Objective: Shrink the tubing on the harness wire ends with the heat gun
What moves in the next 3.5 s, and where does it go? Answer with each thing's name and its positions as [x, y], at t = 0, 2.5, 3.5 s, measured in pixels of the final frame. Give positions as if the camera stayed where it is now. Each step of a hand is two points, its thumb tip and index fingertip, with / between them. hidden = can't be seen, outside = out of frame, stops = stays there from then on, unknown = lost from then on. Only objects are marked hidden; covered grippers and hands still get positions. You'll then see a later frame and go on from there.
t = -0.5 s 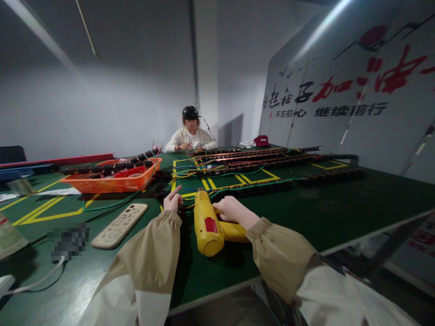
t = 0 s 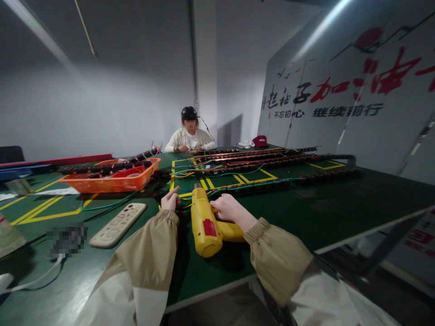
yellow heat gun: [208, 225] [204, 226] [226, 245]
left hand: [179, 196]/[178, 187] [178, 195]/[180, 187] [177, 196]/[181, 196]
right hand: [212, 215]/[212, 207] [210, 217]/[209, 209] [227, 230]/[227, 226]

